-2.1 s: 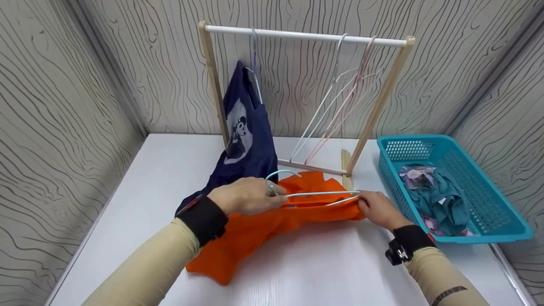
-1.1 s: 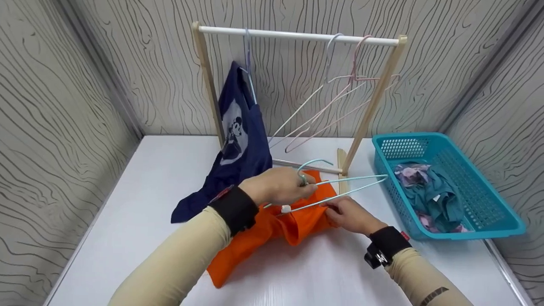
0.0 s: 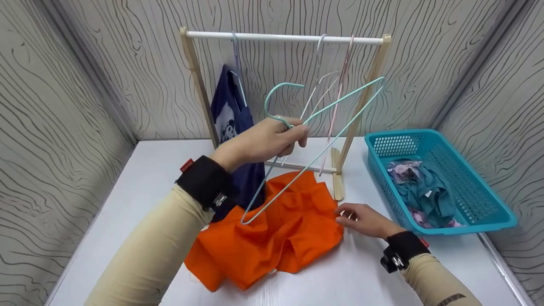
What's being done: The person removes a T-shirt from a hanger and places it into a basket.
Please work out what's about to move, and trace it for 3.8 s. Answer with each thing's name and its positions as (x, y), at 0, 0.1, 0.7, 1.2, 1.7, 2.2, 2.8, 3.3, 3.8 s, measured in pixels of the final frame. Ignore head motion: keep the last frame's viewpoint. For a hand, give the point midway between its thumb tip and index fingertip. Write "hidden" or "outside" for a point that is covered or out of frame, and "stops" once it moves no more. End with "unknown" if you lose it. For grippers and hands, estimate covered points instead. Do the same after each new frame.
orange T-shirt: (272, 231) (272, 231) (272, 231) (272, 231) (272, 231) (272, 231) (272, 231) (265, 230) (306, 248)
mint green hanger: (304, 140) (290, 139) (238, 139) (262, 118) (287, 109) (294, 109) (299, 107) stops
left hand: (308, 145) (297, 141) (251, 127) (276, 105) (301, 88) (311, 91) (295, 125) (277, 204) (268, 221)
right hand: (342, 226) (342, 226) (343, 225) (349, 224) (351, 229) (346, 232) (306, 223) (283, 236) (334, 237)

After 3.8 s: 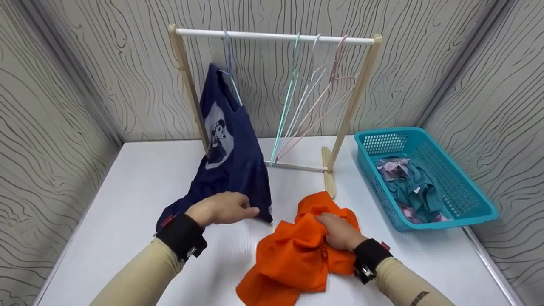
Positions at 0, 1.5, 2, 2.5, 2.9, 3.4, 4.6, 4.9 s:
orange T-shirt: (298, 248) hidden hidden hidden (421, 180) stops
navy printed T-shirt: (231, 149) (231, 149) (231, 149) (231, 149) (231, 149) (231, 168) (211, 150) (204, 155)
blue hanger: (235, 89) (235, 89) (235, 89) (235, 89) (235, 89) (228, 89) (216, 71) (208, 76)
left hand: (260, 222) (247, 227) (243, 230) (247, 213) (262, 173) (246, 151) (205, 121) (188, 136)

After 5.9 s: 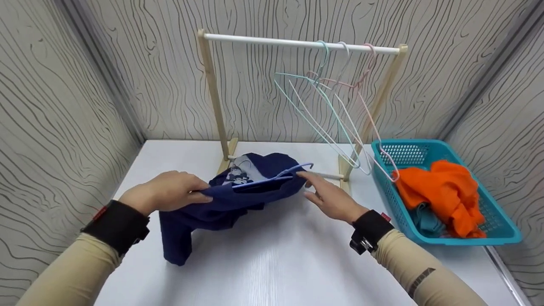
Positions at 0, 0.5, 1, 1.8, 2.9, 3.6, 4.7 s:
navy printed T-shirt: (231, 197) (240, 199) (248, 208) (259, 207) (261, 219) (268, 221) (254, 221)
blue hanger: (268, 180) (275, 183) (276, 177) (276, 184) (291, 171) (312, 173) (237, 185)
left hand: (212, 210) (218, 206) (267, 193) (261, 197) (283, 182) (308, 185) (240, 184)
right hand: (308, 191) (307, 195) (308, 194) (340, 196) (287, 236) (294, 234) (307, 238)

